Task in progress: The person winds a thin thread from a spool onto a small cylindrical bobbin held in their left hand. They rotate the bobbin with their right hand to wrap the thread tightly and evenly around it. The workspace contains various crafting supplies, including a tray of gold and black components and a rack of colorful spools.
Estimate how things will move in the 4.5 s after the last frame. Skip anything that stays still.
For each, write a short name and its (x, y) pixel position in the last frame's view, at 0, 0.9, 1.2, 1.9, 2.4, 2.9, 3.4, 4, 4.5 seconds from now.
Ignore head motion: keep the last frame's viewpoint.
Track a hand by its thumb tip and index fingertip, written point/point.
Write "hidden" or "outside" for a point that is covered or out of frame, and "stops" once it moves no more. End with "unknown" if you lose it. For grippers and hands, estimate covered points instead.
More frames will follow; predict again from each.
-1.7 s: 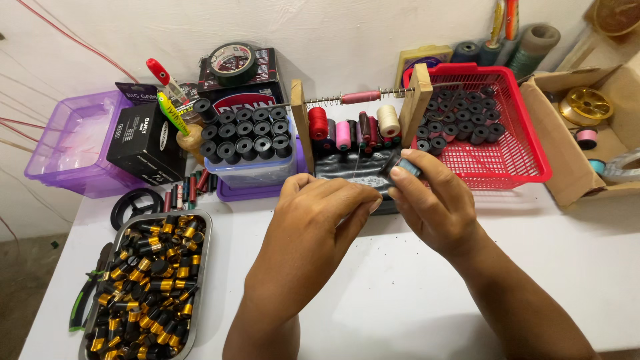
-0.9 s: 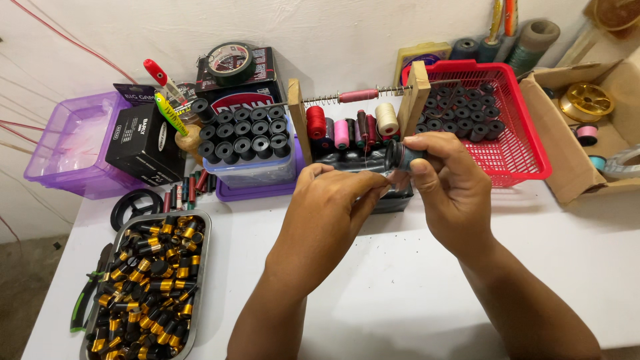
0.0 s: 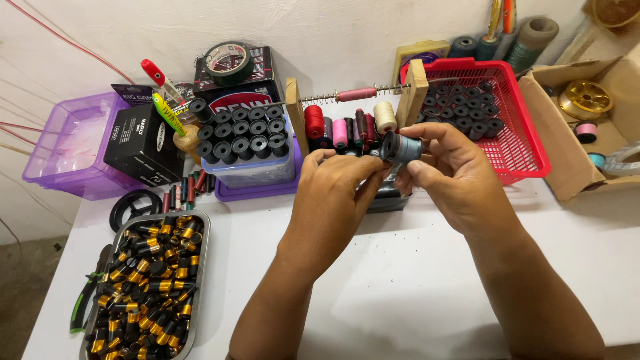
left hand: (381, 173)/(384, 177) (388, 174)/(394, 175) (391, 171)/(396, 174) (387, 169)/(394, 170) (387, 168)/(392, 173) (390, 168)/(395, 168) stops
right hand: (411, 169)/(406, 134) (421, 145)/(407, 130) (416, 148)/(405, 132) (415, 152)/(407, 123) (421, 146)/(409, 125) (429, 139)/(410, 127) (417, 153)/(406, 128) (429, 143)/(413, 125) (415, 153)/(407, 125)

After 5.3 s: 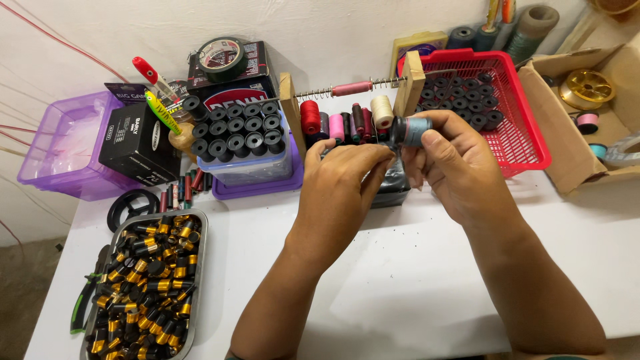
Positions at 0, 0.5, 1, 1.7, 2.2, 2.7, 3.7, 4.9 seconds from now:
black bobbin wrapped in blue thread: (410, 131) (413, 125) (413, 128) (400, 175) (385, 160) (421, 133) (471, 100) (388, 160)
thin pink thread: hidden (381, 143) (377, 142) (367, 156) (357, 153) (386, 147) (402, 137) (354, 151)
left hand: (385, 163)/(391, 163) (391, 170)/(398, 173) (388, 165)/(393, 166) (352, 145)/(355, 141) (342, 160)/(344, 159) (365, 171)/(362, 174) (357, 168)/(355, 174) (332, 154)/(333, 154)
right hand: (428, 134)/(412, 125) (418, 148)/(419, 111) (429, 134)/(418, 120) (418, 175)/(400, 158) (391, 180)/(390, 152) (414, 155)/(439, 127) (487, 107)/(483, 102) (393, 180)/(394, 156)

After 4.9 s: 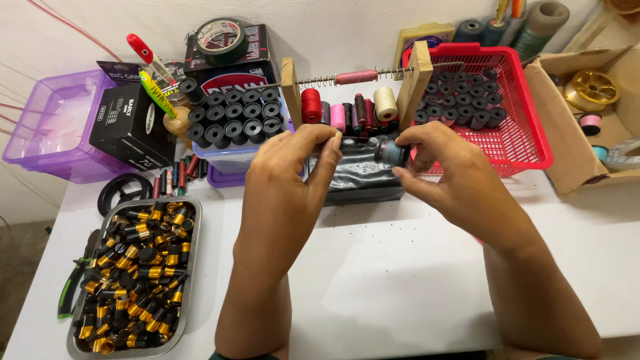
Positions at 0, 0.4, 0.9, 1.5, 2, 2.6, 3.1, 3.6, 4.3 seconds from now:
black bobbin wrapped in blue thread: (393, 153) (413, 128) (438, 112) (438, 125) (429, 164) (408, 221) (412, 152) (429, 127) (457, 114)
thin pink thread: (359, 141) (376, 135) (393, 134) (397, 141) (393, 158) (371, 182) (369, 148) (380, 143) (402, 134)
left hand: (337, 142)/(338, 143) (348, 158)/(348, 163) (365, 162)/(362, 170) (374, 159)/(371, 166) (377, 159)/(378, 160) (339, 132)/(344, 120) (337, 165)/(338, 159) (341, 173)/(341, 178) (360, 162)/(357, 169)
right hand: (396, 174)/(399, 148) (412, 150)/(421, 124) (433, 131)/(456, 107) (454, 138)/(454, 121) (453, 171)/(438, 149) (425, 230)/(411, 213) (417, 175)/(417, 148) (430, 150)/(438, 124) (471, 127)/(483, 112)

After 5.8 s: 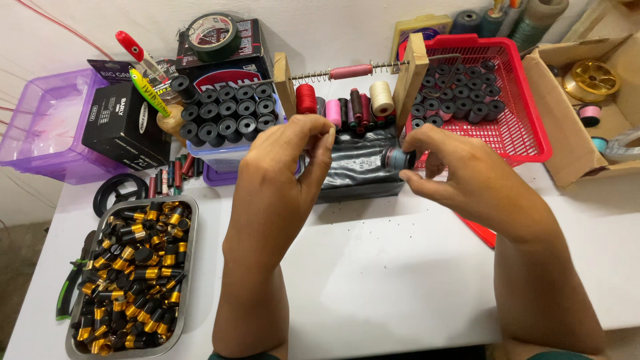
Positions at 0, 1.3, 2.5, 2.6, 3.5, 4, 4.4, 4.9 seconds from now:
black bobbin wrapped in blue thread: (398, 159) (453, 107) (401, 165) (402, 175) (387, 202) (407, 142) (427, 119) (456, 105)
thin pink thread: (360, 142) (389, 132) (364, 152) (364, 153) (353, 165) (363, 142) (377, 135) (392, 131)
left hand: (328, 140)/(331, 135) (343, 161)/(335, 169) (342, 149)/(339, 153) (340, 148)/(338, 152) (326, 137)/(328, 138) (328, 160)/(326, 160) (339, 165)/(331, 172) (348, 166)/(337, 174)
right hand: (405, 180)/(408, 159) (464, 120)/(480, 104) (426, 175)/(417, 160) (427, 185)/(414, 167) (402, 222)/(394, 197) (410, 169)/(422, 140) (426, 142)/(448, 119) (454, 124)/(478, 101)

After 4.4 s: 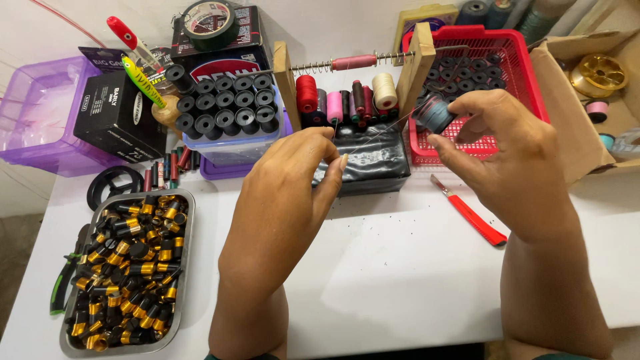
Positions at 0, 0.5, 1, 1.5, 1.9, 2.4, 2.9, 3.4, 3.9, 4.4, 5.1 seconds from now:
black bobbin wrapped in blue thread: (434, 113) (465, 98) (466, 102) (473, 103) (460, 124) (428, 193) (418, 251) (402, 202) (426, 127) (455, 102) (477, 90)
thin pink thread: (382, 130) (398, 126) (400, 131) (408, 134) (402, 139) (387, 172) (369, 184) (350, 159) (366, 140) (384, 125) (400, 120)
left hand: (342, 161)/(333, 168) (350, 162)/(339, 170) (353, 161)/(344, 166) (367, 163)/(357, 167) (366, 156)/(357, 165) (373, 149)/(372, 148) (334, 119)/(333, 103) (306, 128)/(303, 119) (315, 168)/(315, 170) (330, 167)/(325, 170) (344, 152)/(337, 160)
right hand: (432, 138)/(456, 113) (462, 119)/(489, 95) (473, 125)/(498, 98) (483, 121)/(509, 96) (480, 143)/(491, 115) (460, 202)/(444, 172) (447, 258)/(425, 234) (419, 224)/(411, 196) (434, 151)/(443, 125) (449, 126)/(478, 102) (488, 108)/(509, 87)

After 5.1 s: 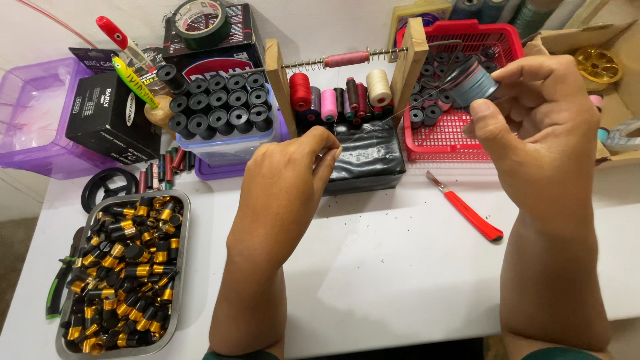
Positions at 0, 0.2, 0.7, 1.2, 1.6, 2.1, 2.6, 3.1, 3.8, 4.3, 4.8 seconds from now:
black bobbin wrapped in blue thread: (469, 85) (464, 89) (433, 128) (400, 192) (376, 181) (400, 128) (430, 100) (451, 95) (411, 128) (381, 192) (391, 157)
thin pink thread: (392, 116) (392, 119) (375, 132) (361, 172) (338, 143) (350, 123) (371, 123) (386, 118) (369, 133) (351, 160) (353, 137)
left hand: (337, 150)/(331, 158) (336, 149)/(332, 157) (339, 146)/(334, 152) (329, 130)/(323, 137) (308, 113)/(310, 115) (309, 141)/(309, 146) (324, 162)/(321, 168) (337, 152)/(333, 161) (343, 145)/(339, 151) (333, 131)/(327, 137) (323, 132)/(327, 125)
right hand: (480, 103)/(501, 81) (477, 107)/(496, 86) (463, 139)/(451, 121) (431, 196)/(412, 174) (388, 200)/(383, 177) (408, 152)/(410, 127) (433, 123)/(451, 102) (456, 113)/(478, 90) (437, 140)/(430, 121) (406, 197)/(391, 177) (403, 182)/(401, 157)

